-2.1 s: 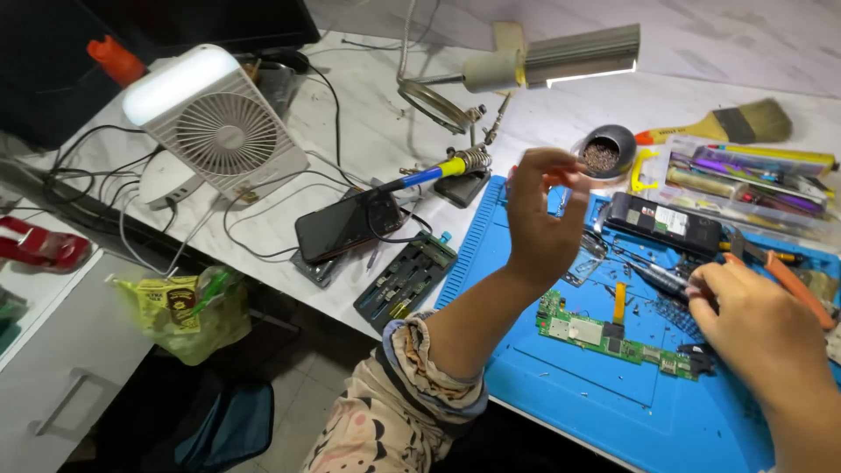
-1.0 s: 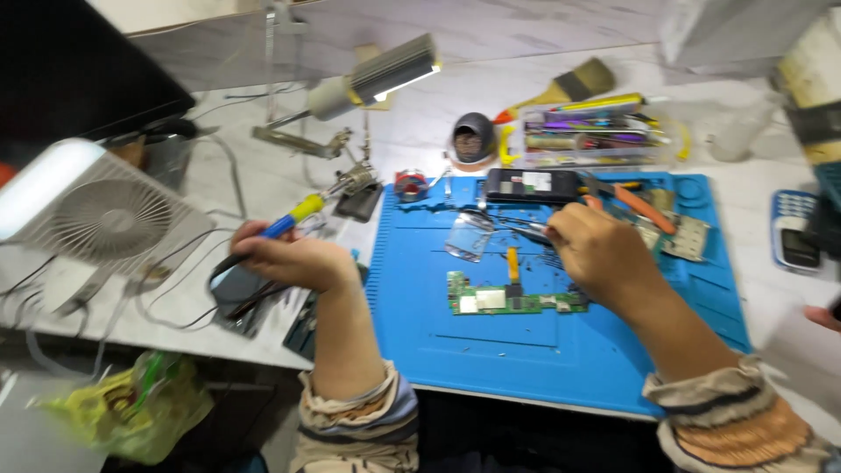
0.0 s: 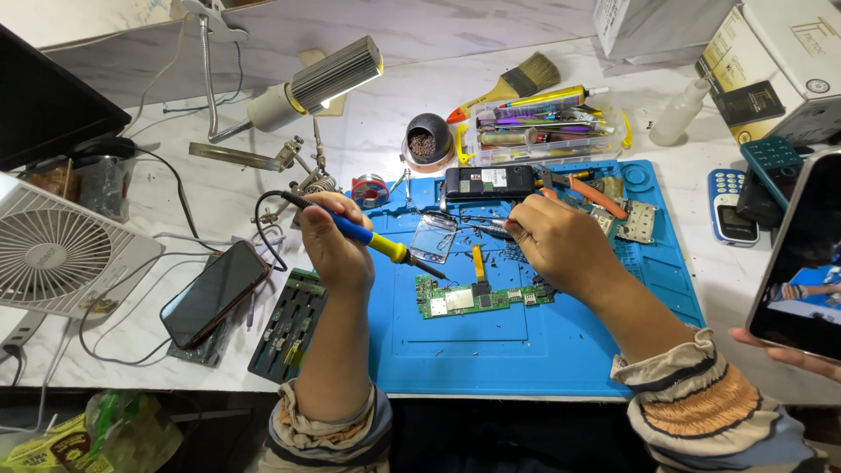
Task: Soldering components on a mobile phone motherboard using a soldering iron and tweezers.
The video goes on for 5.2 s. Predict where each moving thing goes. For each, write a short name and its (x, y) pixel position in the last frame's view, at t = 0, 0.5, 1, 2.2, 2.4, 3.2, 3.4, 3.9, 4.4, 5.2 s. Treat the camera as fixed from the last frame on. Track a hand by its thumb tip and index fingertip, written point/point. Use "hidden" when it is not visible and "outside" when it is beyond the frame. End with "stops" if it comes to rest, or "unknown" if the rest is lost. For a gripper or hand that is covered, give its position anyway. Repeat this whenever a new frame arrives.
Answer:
blue and yellow soldering iron: (368, 238) (391, 215) (386, 219) (408, 211) (413, 209) (388, 207) (394, 213) (424, 215) (430, 214) (411, 205)
metal tweezers: hidden hidden (501, 219) (529, 215) (536, 211) (555, 198) (521, 233) (524, 265) (525, 268) (530, 270)
left hand: (303, 209)/(335, 211) (335, 185)/(366, 185) (333, 185)/(367, 188) (357, 182)/(379, 184) (363, 175)/(386, 181) (365, 171)/(386, 187) (378, 176)/(398, 195) (414, 185)/(424, 200) (419, 187)/(426, 199) (388, 177)/(401, 184)
right hand: (509, 222)/(517, 233) (506, 226)/(522, 230) (505, 219)/(521, 228) (524, 216)/(521, 215) (535, 206)/(527, 212) (531, 208)/(538, 202) (504, 247)/(507, 243) (519, 281)/(516, 276) (520, 279)/(521, 276) (521, 285)/(525, 282)

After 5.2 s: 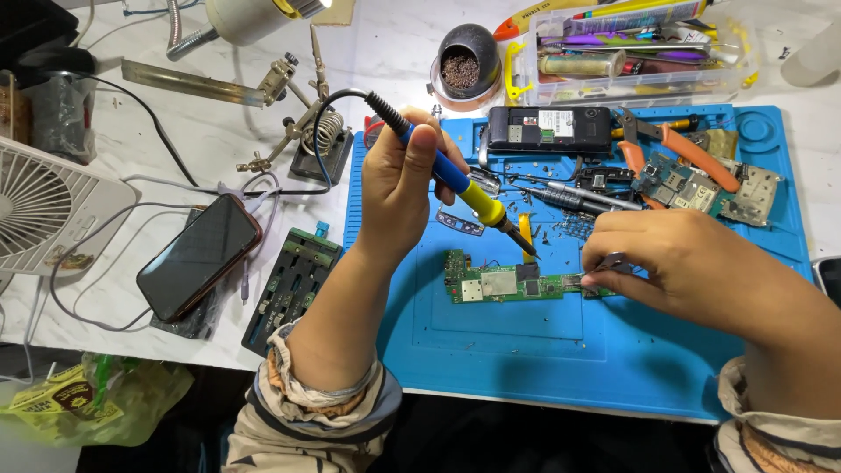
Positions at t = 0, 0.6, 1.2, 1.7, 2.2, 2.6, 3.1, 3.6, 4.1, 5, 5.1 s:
blue and yellow soldering iron: (459, 183) (426, 183) (401, 174) (372, 169) (349, 181) (347, 184) (364, 183) (367, 188) (365, 188) (354, 178) (354, 180)
metal tweezers: (605, 265) (606, 263) (600, 266) (628, 177) (509, 178) (530, 188) (558, 202) (550, 215) (542, 230) (529, 220) (534, 223)
left hand: (422, 133)/(438, 141) (384, 124)/(413, 146) (355, 122)/(390, 141) (317, 124)/(356, 134) (315, 128)/(353, 151) (312, 126)/(353, 141) (330, 128)/(364, 137) (327, 127)/(364, 143) (320, 125)/(363, 146) (300, 127)/(342, 133) (300, 127)/(346, 136)
right hand: (589, 285)/(595, 281) (593, 276)/(604, 278) (587, 283)/(588, 280) (628, 175)/(619, 170) (511, 181)/(501, 181) (501, 198)/(501, 197) (557, 227)/(557, 233) (540, 230)/(496, 211) (525, 226)/(506, 236) (514, 219)/(503, 216) (509, 225)/(498, 225)

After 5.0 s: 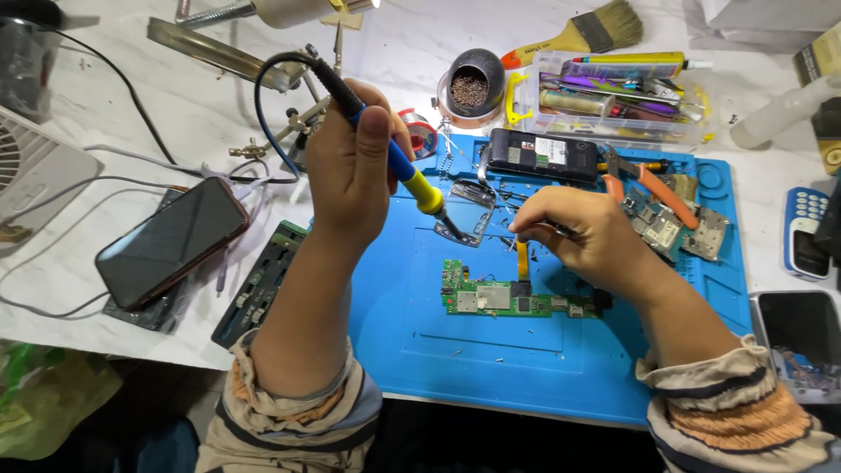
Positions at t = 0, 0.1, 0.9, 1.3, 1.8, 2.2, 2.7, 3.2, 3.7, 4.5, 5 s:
blue and yellow soldering iron: (403, 171) (403, 173) (398, 171) (398, 171) (401, 174) (407, 174) (412, 175) (413, 173) (418, 172) (437, 179) (464, 187)
metal tweezers: (539, 234) (544, 237) hidden hidden hidden hidden hidden hidden hidden (516, 239) (527, 251)
green phone motherboard: (522, 301) (522, 301) (520, 298) (525, 299) (525, 295) (522, 297) (513, 297) (514, 297) (503, 293) (459, 280) (459, 280)
left hand: (371, 113)/(390, 127) (371, 113)/(394, 130) (366, 111)/(389, 124) (365, 108)/(389, 125) (368, 114)/(394, 131) (377, 114)/(398, 130) (384, 115)/(403, 128) (383, 113)/(403, 129) (387, 111)/(406, 128) (411, 119)/(425, 132) (449, 125)/(455, 146)
right hand: (523, 232)/(514, 227) (519, 237)/(510, 235) (523, 312)/(517, 257) (534, 325)/(529, 268) (542, 319)/(524, 268) (543, 316)/(511, 272) (573, 302)/(560, 269) (579, 314)/(587, 290) (574, 307)/(574, 290) (523, 237)/(500, 232) (528, 260)/(524, 258)

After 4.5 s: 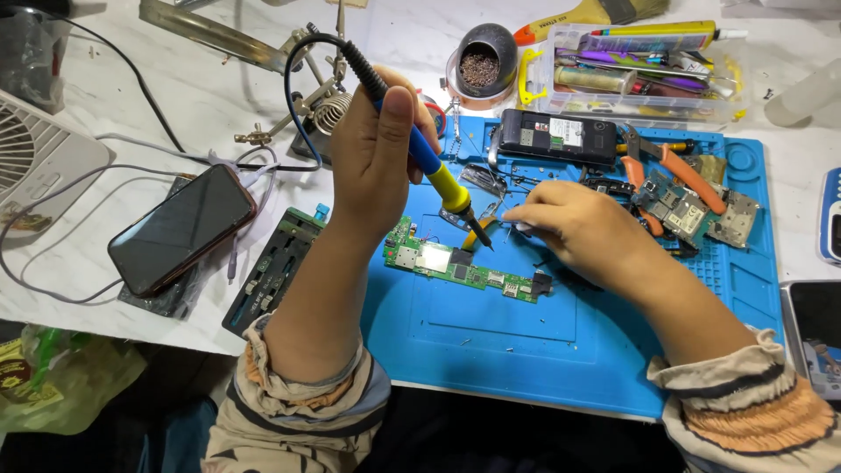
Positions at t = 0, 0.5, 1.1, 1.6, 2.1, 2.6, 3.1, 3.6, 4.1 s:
blue and yellow soldering iron: (428, 163) (461, 172) (452, 163) (443, 161) (443, 159) (441, 162) (449, 159) (460, 165) (476, 175)
metal tweezers: (520, 226) (533, 239) (539, 233) (622, 200) (615, 191) (526, 212) (538, 233) (546, 239) (547, 250)
left hand: (397, 98)/(416, 113) (442, 105)/(452, 128) (426, 93)/(443, 128) (417, 95)/(436, 125) (413, 93)/(432, 119) (411, 95)/(434, 125) (422, 93)/(436, 125) (440, 99)/(456, 118) (463, 110)/(476, 135)
right hand: (528, 224)/(505, 219) (534, 248)/(530, 246) (539, 239)/(534, 235) (625, 194)/(598, 184) (609, 190)/(599, 196) (529, 216)/(517, 222) (537, 234)/(531, 235) (543, 246)/(539, 250) (544, 252)/(535, 260)

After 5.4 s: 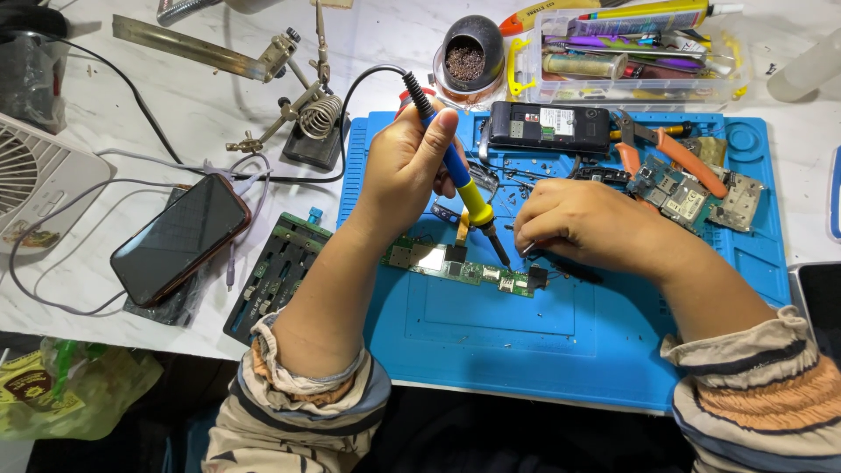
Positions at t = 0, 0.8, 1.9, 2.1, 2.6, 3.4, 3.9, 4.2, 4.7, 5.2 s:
blue and yellow soldering iron: (459, 173) (458, 172) (457, 171) (457, 171) (457, 171) (454, 171) (446, 169) (431, 166) (387, 153) (379, 160)
metal tweezers: (534, 246) (532, 246) (530, 247) (531, 247) (531, 246) (548, 217) (654, 167) (603, 234) (502, 182) (498, 78)
left hand: (445, 115)/(461, 133) (445, 113)/(455, 133) (445, 111)/(452, 133) (451, 114)/(447, 136) (451, 115)/(444, 138) (450, 114)/(441, 145) (438, 111)/(438, 136) (420, 108)/(423, 130) (345, 92)/(375, 113) (344, 99)/(377, 116)
right hand: (533, 245)/(521, 253) (533, 245)/(525, 253) (531, 244)/(525, 254) (529, 244)/(527, 255) (530, 243)/(525, 254) (558, 218)/(536, 209) (653, 171)/(622, 170) (588, 242)/(579, 241) (485, 193)/(497, 177) (514, 78)/(511, 81)

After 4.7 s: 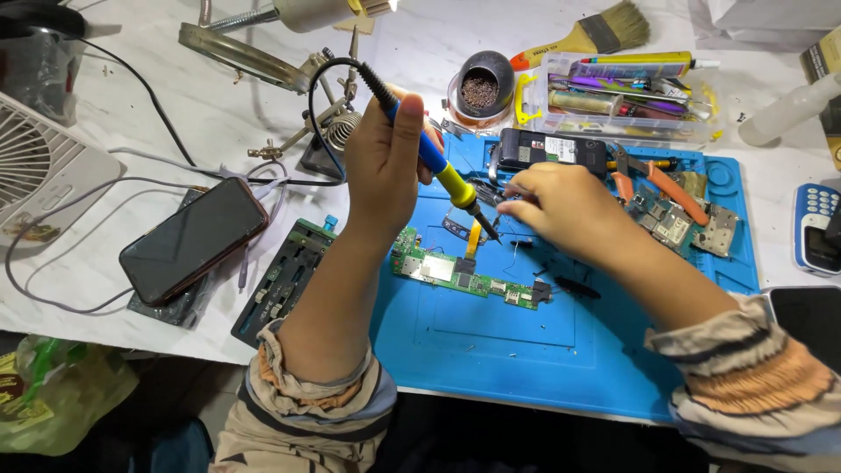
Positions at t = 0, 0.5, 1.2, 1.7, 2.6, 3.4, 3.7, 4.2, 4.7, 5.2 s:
blue and yellow soldering iron: (435, 160) (429, 166) (439, 169) (472, 179) (476, 182) (475, 181) (475, 181) (474, 184) (481, 187) (486, 190)
metal tweezers: (515, 198) (517, 104) (582, 176) (641, 240) (571, 289) (576, 289) (576, 288) (578, 285) stops
left hand: (409, 104)/(423, 125) (409, 109)/(426, 128) (421, 110)/(436, 128) (464, 126)/(472, 140) (476, 131)/(474, 147) (475, 127)/(470, 150) (476, 127)/(469, 153) (477, 128)/(472, 154) (479, 131)/(477, 152) (488, 137)/(487, 150)
right hand: (500, 207)/(510, 194) (532, 106)/(529, 108) (599, 127)/(594, 141) (608, 251)/(622, 245) (552, 303)/(560, 292) (555, 302)/(561, 291) (556, 304)/(564, 292) (559, 297)/(567, 286) (548, 287)/(558, 284) (548, 288)/(558, 285)

